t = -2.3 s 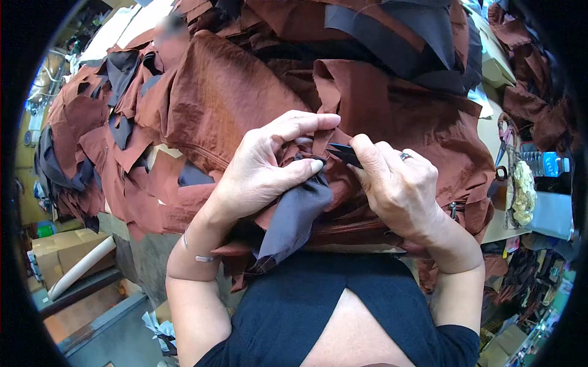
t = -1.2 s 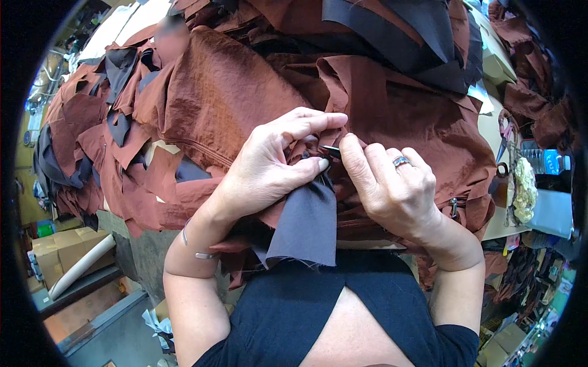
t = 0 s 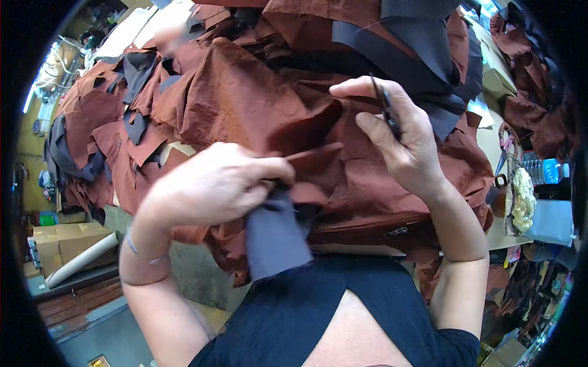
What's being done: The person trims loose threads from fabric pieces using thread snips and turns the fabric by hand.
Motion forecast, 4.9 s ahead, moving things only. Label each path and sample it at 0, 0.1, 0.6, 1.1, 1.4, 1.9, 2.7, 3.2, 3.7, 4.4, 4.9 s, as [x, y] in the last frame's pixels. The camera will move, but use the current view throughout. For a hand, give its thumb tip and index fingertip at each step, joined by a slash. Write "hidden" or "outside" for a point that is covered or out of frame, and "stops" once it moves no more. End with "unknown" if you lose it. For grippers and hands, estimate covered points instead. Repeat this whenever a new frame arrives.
black thread snips: [388, 110] [400, 109] [430, 111] [333, 144] [326, 152] [316, 154] [312, 191] [309, 193] [308, 192] [380, 165] [414, 154]
rust fabric piece with dark lining: [262, 147] [246, 151] [250, 140] [251, 146] [247, 148] [252, 160] [254, 161] [256, 160] [257, 159] [251, 118] [288, 127]
left hand: [262, 190]/[282, 180] [211, 170]/[232, 164] [261, 157]/[275, 131] [297, 179]/[289, 134] [283, 192]/[270, 149] [287, 211]/[291, 180] [292, 207]/[294, 167] [299, 207]/[296, 165] [302, 209]/[297, 165] [308, 188]/[320, 165] [206, 152]/[215, 117]
right hand: [360, 115]/[351, 88] [371, 112]/[363, 87] [393, 111]/[394, 98] [316, 155]/[309, 132] [307, 160]/[302, 139] [303, 166]/[300, 152] [335, 198]/[318, 177] [331, 200]/[318, 176] [331, 200]/[321, 175] [333, 189]/[360, 133] [394, 156]/[390, 134]

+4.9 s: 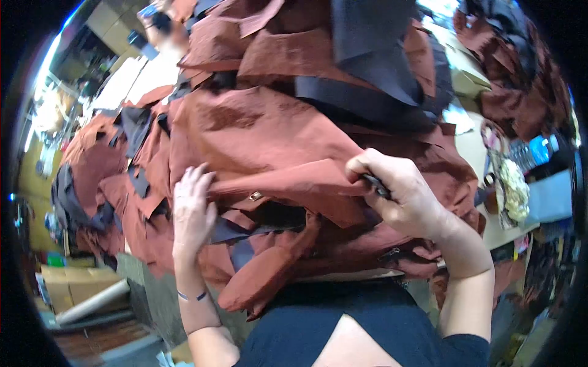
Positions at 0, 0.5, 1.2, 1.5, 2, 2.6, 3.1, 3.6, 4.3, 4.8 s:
black thread snips: [377, 185] [371, 92] [370, 216] [324, 268] [316, 277] [317, 260] [324, 270] [343, 250] [369, 218] [375, 189]
rust fabric piece with dark lining: [271, 179] [279, 178] [291, 201] [288, 205] [305, 208] [309, 200] [311, 203] [331, 195] [312, 185] [343, 196]
left hand: [207, 204]/[211, 174] [245, 254]/[248, 224] [322, 216]/[317, 146] [284, 217]/[326, 180] [299, 203]/[335, 161] [298, 192]/[338, 158] [302, 190]/[345, 157] [323, 224]/[332, 199] [338, 228]/[342, 221] [331, 255]/[344, 242]
right hand: [361, 190]/[351, 174] [371, 100]/[363, 69] [363, 208]/[348, 192] [326, 270]/[312, 246] [328, 267]/[305, 251] [329, 252]/[314, 230] [332, 256]/[325, 247] [382, 229]/[374, 211] [365, 220]/[360, 193] [372, 192]/[364, 174]

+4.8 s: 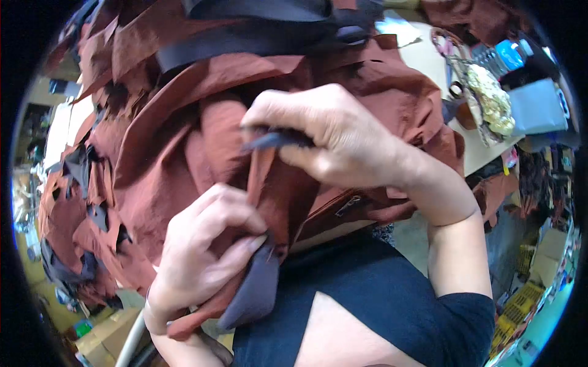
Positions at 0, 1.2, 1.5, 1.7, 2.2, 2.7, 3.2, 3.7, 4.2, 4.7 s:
black thread snips: [278, 140] [282, 181] [281, 178] [277, 183] [274, 186] [275, 187] [288, 155] [303, 115] [368, 60] [210, 212]
rust fabric piece with dark lining: [234, 165] [223, 185] [221, 185] [225, 188] [228, 192] [230, 191] [220, 190] [185, 201] [154, 226] [171, 233]
left hand: [250, 242]/[254, 225] [252, 204]/[259, 166] [252, 206]/[258, 163] [258, 206]/[263, 160] [259, 207]/[265, 162] [257, 201]/[268, 163] [259, 208]/[235, 158] [164, 245]/[181, 237] [142, 211]/[120, 167] [197, 227]/[170, 171]
right hand: [279, 144]/[251, 127] [298, 190]/[282, 164] [303, 187]/[282, 160] [299, 190]/[282, 165] [301, 193]/[282, 166] [302, 199]/[280, 169] [264, 175]/[263, 158] [260, 134]/[242, 120] [309, 79]/[290, 67] [219, 263]/[180, 182]

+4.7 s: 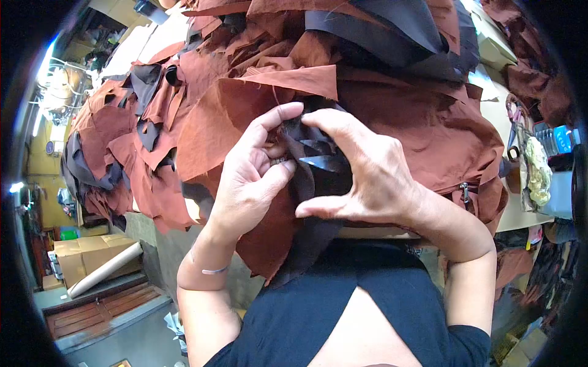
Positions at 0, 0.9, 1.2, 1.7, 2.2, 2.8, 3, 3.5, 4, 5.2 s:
black thread snips: [326, 156] [349, 147] [342, 135] [394, 182] [343, 161] [347, 172] [327, 162] [325, 160] [324, 160] [355, 144]
rust fabric piece with dark lining: [271, 161] [283, 161] [282, 144] [288, 154] [294, 162] [297, 155] [296, 156] [297, 157] [297, 159] [293, 154]
left hand: [298, 166]/[297, 108] [288, 173]/[292, 150] [292, 171]/[314, 157] [295, 168]/[307, 133] [293, 165]/[308, 145] [302, 166]/[311, 133] [301, 172]/[311, 136] [313, 174]/[320, 135] [317, 181]/[322, 141] [291, 166]/[280, 147]
right hand: [303, 208]/[313, 119] [340, 146]/[329, 132] [334, 141]/[325, 125] [346, 166]/[337, 147] [341, 160]/[328, 132] [349, 189]/[335, 143] [349, 178]/[334, 139] [346, 183]/[338, 141] [346, 186]/[339, 145] [345, 159]/[347, 121]

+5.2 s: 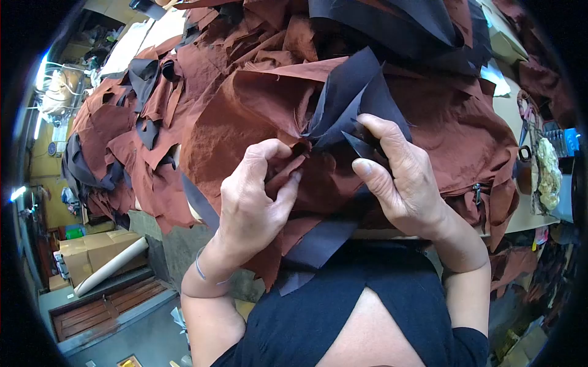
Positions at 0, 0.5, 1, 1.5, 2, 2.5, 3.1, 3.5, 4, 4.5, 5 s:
black thread snips: [367, 147] [348, 146] [449, 158] [507, 96] [556, 143] hidden [504, 164] [447, 149] [398, 141] [285, 19] [475, 7]
rust fabric piece with dark lining: [299, 156] [257, 151] [296, 135] [303, 109] outside hidden hidden hidden hidden hidden hidden
rust fabric piece with dark lining: [167, 84] [167, 84] [167, 84] [167, 84] [167, 84] [167, 84] [173, 87] [171, 83] [151, 90] [165, 60] [305, 68]
stack of rust zippered fabric panels: [441, 142] [441, 142] [441, 142] [441, 142] [441, 142] [335, 147] [334, 152] stops
left hand: [296, 169]/[283, 148] [345, 203]/[345, 175] [255, 120]/[250, 119] [172, 37]/[149, 31] [92, 64]/[88, 35] [331, 214]/[353, 195] [159, 132]/[153, 136] [141, 100]/[132, 105] [86, 88]/[89, 89] unknown
right hand: [357, 164]/[359, 119] [336, 164]/[336, 99] [422, 168]/[412, 120] [483, 95]/[488, 52] unknown

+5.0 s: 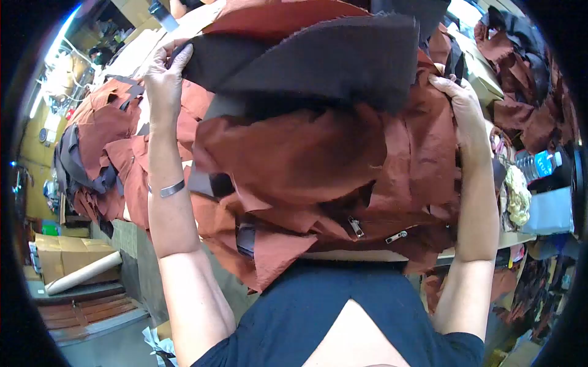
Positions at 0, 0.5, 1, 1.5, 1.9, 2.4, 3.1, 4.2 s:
black thread snips: [455, 66] [459, 80] [458, 102] [348, 221] [254, 259] [410, 178] [358, 143] [332, 118]
rust fabric piece with dark lining: [312, 110] [354, 130] [363, 139] [318, 147] [329, 156] [327, 157] [333, 155] [321, 169]
left hand: [188, 45]/[187, 40] [359, 161]/[365, 136] [322, 153]/[342, 137] [288, 134]/[280, 111] [339, 211]/[339, 176] [334, 75]/[333, 57] [335, 202]/[337, 194] [315, 175]/[320, 184]
right hand: [433, 76]/[429, 66] [442, 84]/[436, 76] [436, 114]/[430, 97] [343, 224]/[333, 203] [266, 270]/[252, 260] [384, 180]/[381, 196] [361, 150]/[354, 133] [319, 130]/[317, 124]

